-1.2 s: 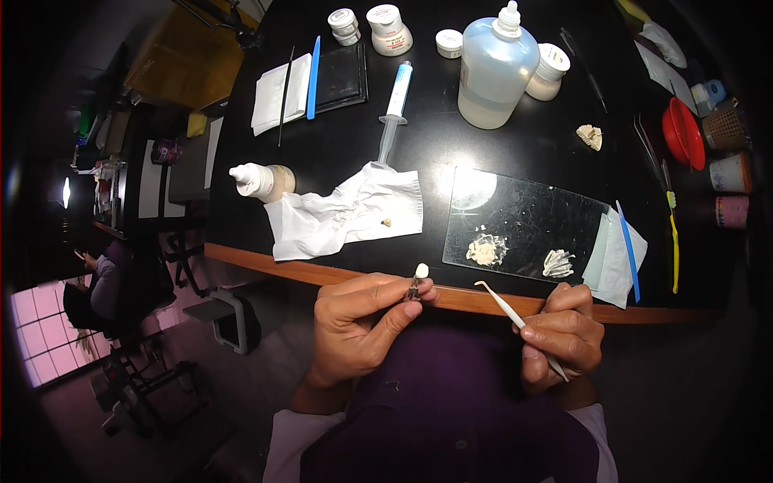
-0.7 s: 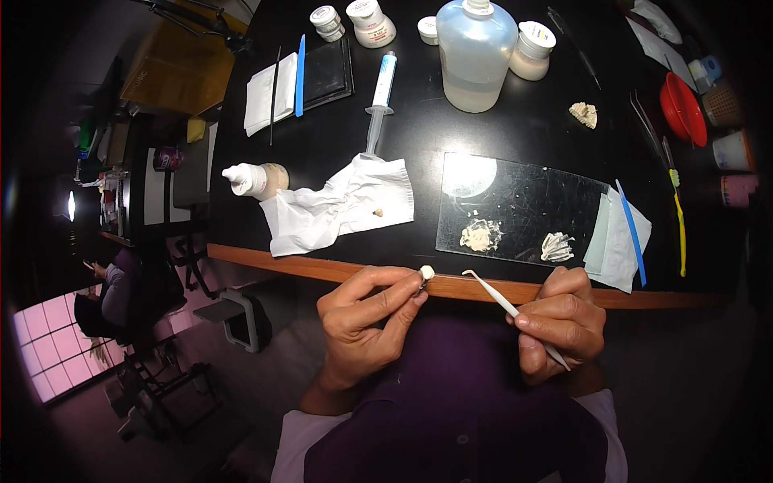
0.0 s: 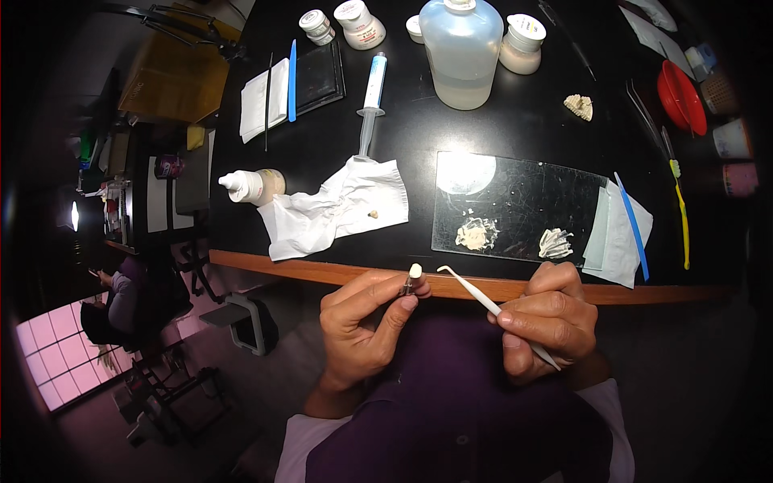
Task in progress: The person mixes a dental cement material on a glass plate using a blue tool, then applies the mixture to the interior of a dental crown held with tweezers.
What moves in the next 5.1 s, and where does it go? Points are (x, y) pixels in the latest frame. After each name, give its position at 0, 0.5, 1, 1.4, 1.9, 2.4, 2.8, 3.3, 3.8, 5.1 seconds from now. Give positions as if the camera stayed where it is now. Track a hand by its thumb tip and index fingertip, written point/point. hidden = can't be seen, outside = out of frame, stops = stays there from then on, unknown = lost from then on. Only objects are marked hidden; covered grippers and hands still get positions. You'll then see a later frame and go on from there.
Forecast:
white dental instrument with angled tip: (496, 312) (485, 312) (482, 312) (483, 311) (482, 312) (482, 313) (484, 310) (504, 302) (487, 302) (483, 303)
white dental crown: (415, 270) (415, 269) (418, 269) (422, 268) (425, 269) (426, 270) (425, 269) (407, 249) (420, 256) (428, 258)
left hand: (415, 295)/(420, 276) (414, 294)/(420, 275) (418, 295)/(420, 275) (418, 294)/(424, 275) (420, 294)/(426, 278) (421, 295)/(427, 279) (421, 293)/(427, 278) (416, 286)/(418, 262) (419, 294)/(429, 269) (419, 304)/(438, 286)
right hand: (500, 330)/(497, 322) (483, 331)/(481, 320) (477, 338)/(478, 323) (481, 336)/(480, 321) (481, 334)/(480, 321) (477, 338)/(478, 323) (479, 332)/(479, 317) (508, 317)/(500, 308) (496, 315)/(485, 306) (487, 315)/(477, 308)

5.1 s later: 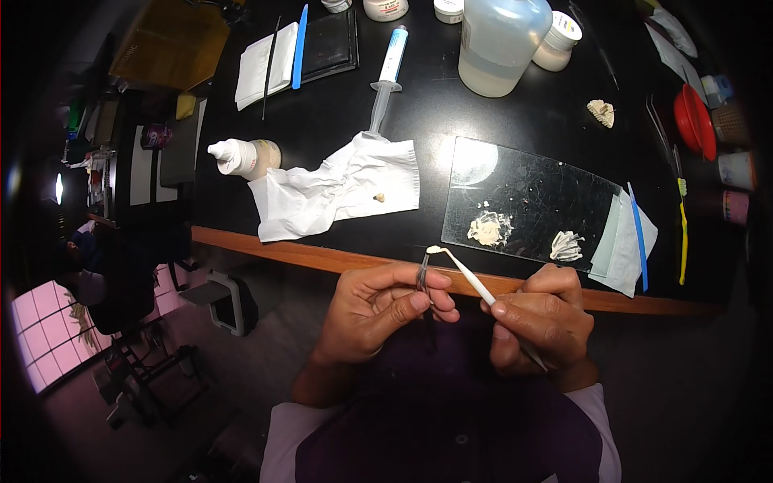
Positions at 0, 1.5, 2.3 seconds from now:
white dental instrument with angled tip: (492, 302) (502, 299) (602, 233)
left hand: (422, 298)/(442, 280) (423, 307)/(439, 289) (421, 283)/(432, 261)
right hand: (493, 314)/(487, 307) (501, 313)/(496, 302) (557, 279)/(596, 227)

